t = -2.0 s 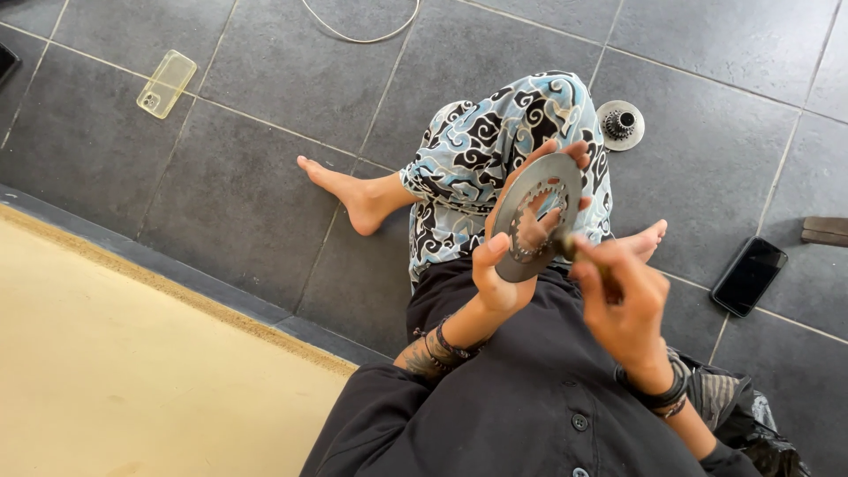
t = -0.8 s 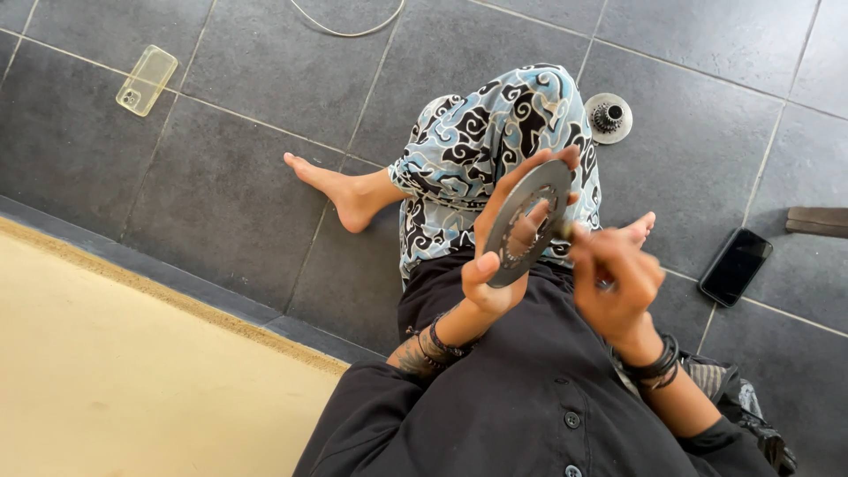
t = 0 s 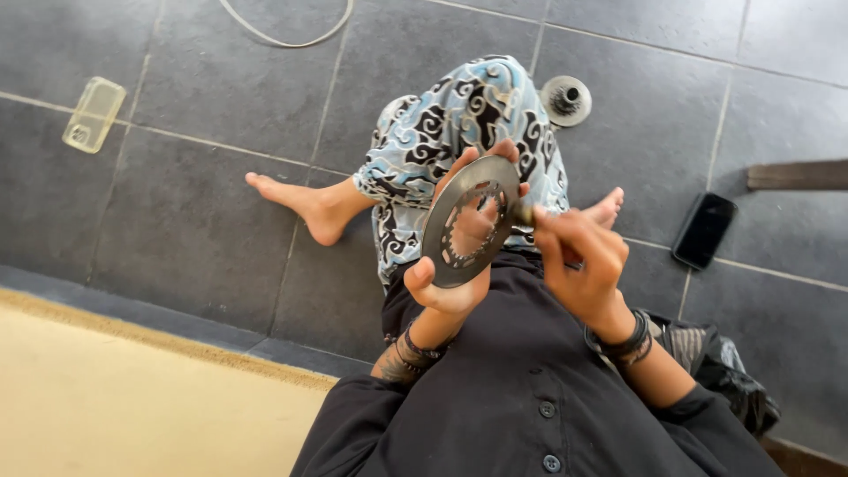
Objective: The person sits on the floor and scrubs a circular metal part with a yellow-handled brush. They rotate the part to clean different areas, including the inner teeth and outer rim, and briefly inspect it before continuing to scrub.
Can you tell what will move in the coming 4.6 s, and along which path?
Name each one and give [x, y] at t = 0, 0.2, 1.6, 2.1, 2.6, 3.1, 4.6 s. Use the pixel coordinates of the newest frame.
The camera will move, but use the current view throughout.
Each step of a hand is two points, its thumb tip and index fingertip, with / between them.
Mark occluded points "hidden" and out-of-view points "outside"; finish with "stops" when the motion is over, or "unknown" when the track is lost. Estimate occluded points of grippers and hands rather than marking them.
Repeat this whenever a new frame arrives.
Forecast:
toothed metal ring disc: [470, 221] [485, 220] [532, 228] [385, 223] [334, 227] [340, 231] [340, 224]
yellow-handled brush: [533, 216] [522, 247] [558, 218] [416, 274] [356, 255] [364, 241] [378, 260]
left hand: [427, 261]/[474, 154] [433, 257]/[490, 148] [488, 256]/[554, 163] [344, 258]/[393, 142] [289, 237]/[319, 158] [298, 242]/[324, 158] [296, 242]/[322, 153]
right hand: [537, 237]/[531, 247] [532, 248]/[526, 250] [554, 236]/[545, 244] [426, 269]/[422, 268] [364, 262]/[366, 261] [369, 253]/[369, 244] [386, 266]/[381, 258]

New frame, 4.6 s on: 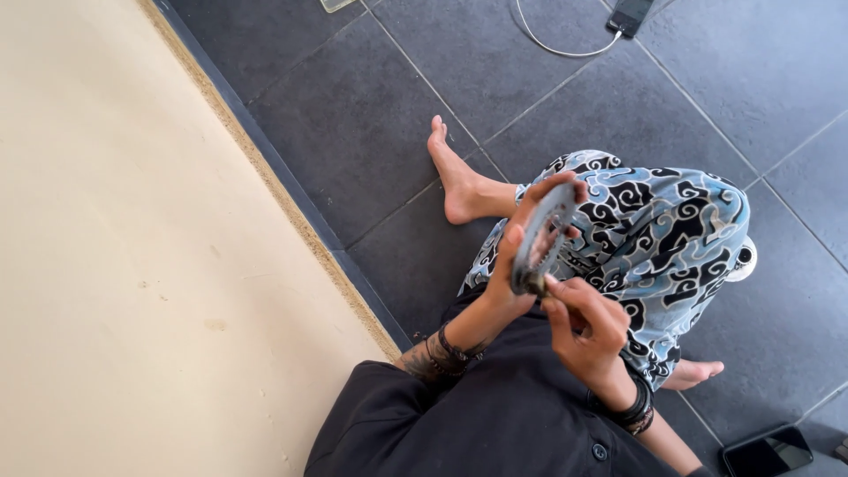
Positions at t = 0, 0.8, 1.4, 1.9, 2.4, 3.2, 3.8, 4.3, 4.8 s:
toothed metal ring disc: [542, 238] [664, 256] [720, 295] [708, 314] [700, 306] [690, 294] [686, 295] [695, 310] [694, 310]
yellow-handled brush: [542, 286] [632, 309] [665, 340] [708, 340] [676, 335] [668, 324] [684, 317] [706, 324] [720, 316]
left hand: [509, 229]/[564, 171] [657, 246]/[713, 203] [671, 290]/[756, 246] [658, 313]/[748, 271] [645, 317]/[739, 270] [626, 304]/[722, 254] [626, 306]/[719, 257] [630, 326]/[731, 277] [636, 331]/[726, 275]
right hand: [547, 297]/[545, 286] [641, 316]/[645, 309] [678, 353]/[673, 346] [705, 345]/[704, 337] [676, 344]/[692, 336] [664, 335]/[680, 328] [678, 326]/[690, 321] [701, 334]/[715, 332] [715, 326]/[730, 324]

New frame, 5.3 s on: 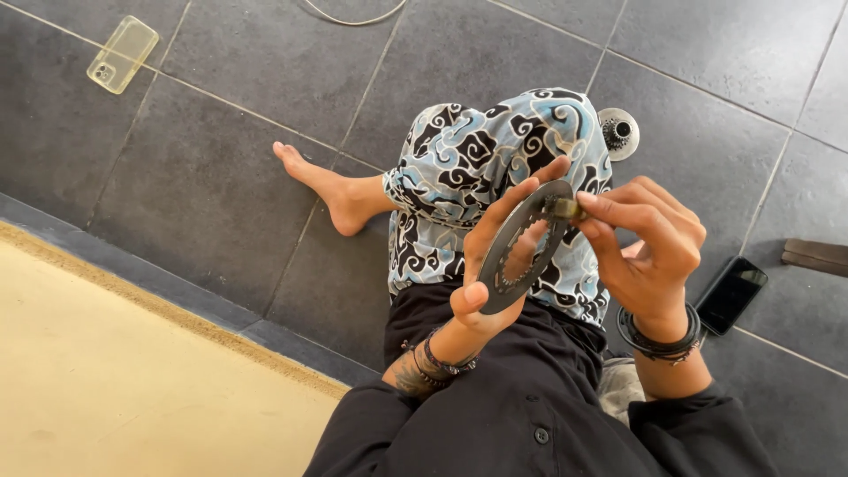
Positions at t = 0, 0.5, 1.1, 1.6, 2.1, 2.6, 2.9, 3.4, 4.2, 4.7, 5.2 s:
toothed metal ring disc: [525, 246] [528, 251] [536, 246] [554, 249] [560, 249] [564, 250] [560, 247] [553, 247] [553, 243] [533, 245] [532, 246]
yellow-handled brush: [572, 211] [634, 192] [611, 224] [646, 207] [631, 234] [657, 210] [654, 210] [613, 236] [637, 201] [593, 234] [612, 206]
left hand: [485, 283]/[535, 184] [489, 293]/[545, 190] [506, 304]/[558, 199] [522, 306]/[578, 200] [522, 302]/[587, 204] [523, 311]/[592, 209] [515, 305]/[588, 207] [515, 301]/[578, 204] [506, 324]/[579, 193] [489, 338]/[559, 197] [493, 321]/[556, 201]
right hand: [584, 217]/[588, 201] [584, 230]/[608, 177] [559, 280]/[587, 210] [592, 262]/[614, 196] [580, 299]/[597, 229] [604, 278]/[626, 201] [601, 280]/[621, 203] [570, 302]/[589, 229] [578, 276]/[604, 202] [545, 310]/[566, 228] [566, 283]/[585, 204]

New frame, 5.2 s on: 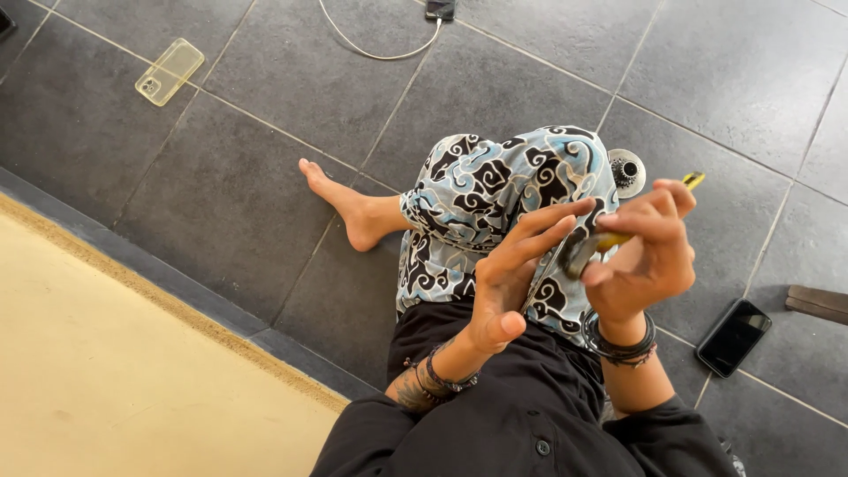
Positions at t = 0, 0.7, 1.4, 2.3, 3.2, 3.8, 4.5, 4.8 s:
toothed metal ring disc: [549, 261] [554, 255] [553, 259] [494, 250] [586, 240] [568, 238] [518, 221] [529, 223]
yellow-handled brush: [621, 232] [625, 230] [622, 234] [611, 162] [690, 224] [770, 173] [671, 177] [693, 170]
left hand: [510, 327]/[571, 223] [510, 335]/[573, 212] [511, 336]/[572, 214] [444, 307]/[510, 190] [499, 263]/[598, 145] [481, 252]/[550, 153] [430, 233]/[496, 133] [439, 231]/[510, 139]
right hand: [577, 301]/[597, 230] [571, 287]/[596, 224] [572, 286]/[597, 226] [527, 275]/[554, 198] [662, 249]/[672, 198] [601, 296]/[654, 199] [535, 312]/[576, 243] [545, 311]/[594, 243]

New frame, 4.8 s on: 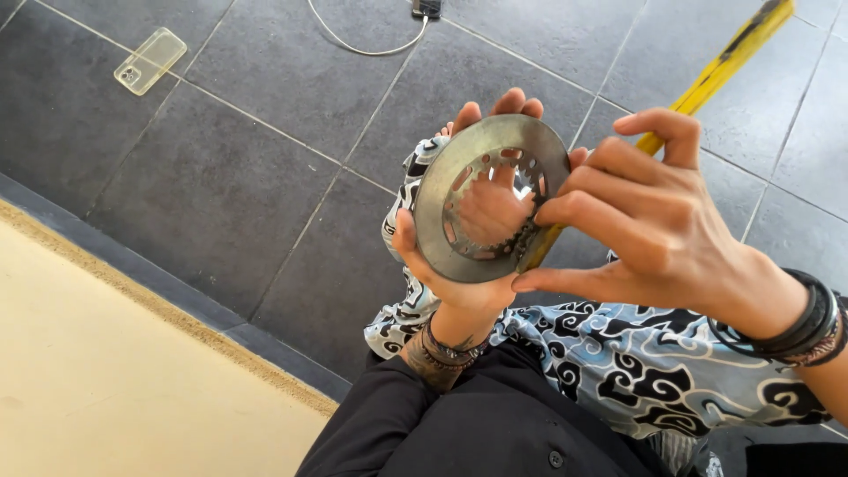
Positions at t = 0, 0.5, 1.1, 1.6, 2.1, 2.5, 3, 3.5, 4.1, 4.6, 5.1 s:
toothed metal ring disc: [492, 199] [480, 200] [464, 209] [463, 200] [453, 207] [455, 212] [464, 195] [464, 195] [461, 200] [487, 199] [503, 200]
yellow-handled brush: [647, 143] [628, 160] [645, 111] [601, 150] [642, 134] [608, 142] [598, 129] [601, 122] [612, 108] [639, 135] [691, 134]
left hand: [403, 206]/[473, 115] [393, 220]/[453, 121] [397, 253]/[414, 130] [390, 243]/[414, 113] [379, 254]/[409, 121] [388, 263]/[411, 128] [390, 240]/[426, 109] [390, 236]/[426, 109] [386, 242]/[422, 111] [410, 231]/[464, 108] [418, 218]/[493, 103]
right hand: [507, 287]/[554, 219] [499, 287]/[547, 230] [512, 231]/[565, 174] [481, 279]/[527, 228] [505, 258]/[555, 208] [496, 274]/[536, 215] [483, 258]/[523, 198] [492, 242]/[532, 181] [494, 237]/[537, 176] [509, 272]/[558, 206] [549, 250]/[596, 182]

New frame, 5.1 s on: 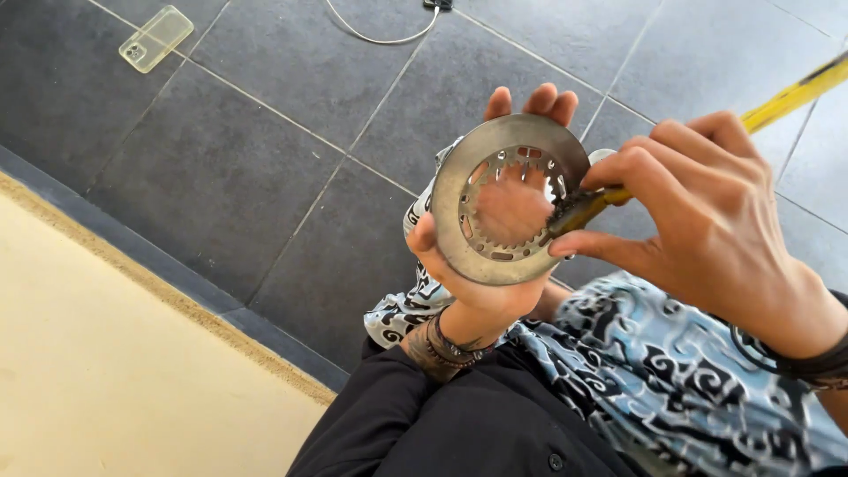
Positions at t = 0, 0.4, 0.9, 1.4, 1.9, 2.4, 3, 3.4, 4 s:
toothed metal ring disc: [510, 200] [577, 228] [592, 241] [591, 224] [639, 232] [617, 230] [564, 231] [569, 224] [570, 231]
yellow-handled brush: [702, 143] [711, 242] [625, 314] [603, 322] [625, 300] [615, 279] [586, 287] [572, 302] [568, 310]
left hand: [425, 214]/[505, 103] [487, 217]/[578, 125] [540, 273]/[589, 144] [557, 267]/[581, 121] [581, 261]/[663, 139] [557, 272]/[644, 141] [503, 285]/[589, 150] [510, 260]/[605, 142] [509, 268]/[604, 150]
right hand: [553, 252]/[604, 187] [651, 257]/[664, 220] [596, 312]/[616, 298] [595, 315]/[604, 312] [618, 306]/[628, 315] [609, 290]/[627, 303] [581, 293]/[595, 281] [574, 295]/[591, 284] [569, 314]/[585, 290]

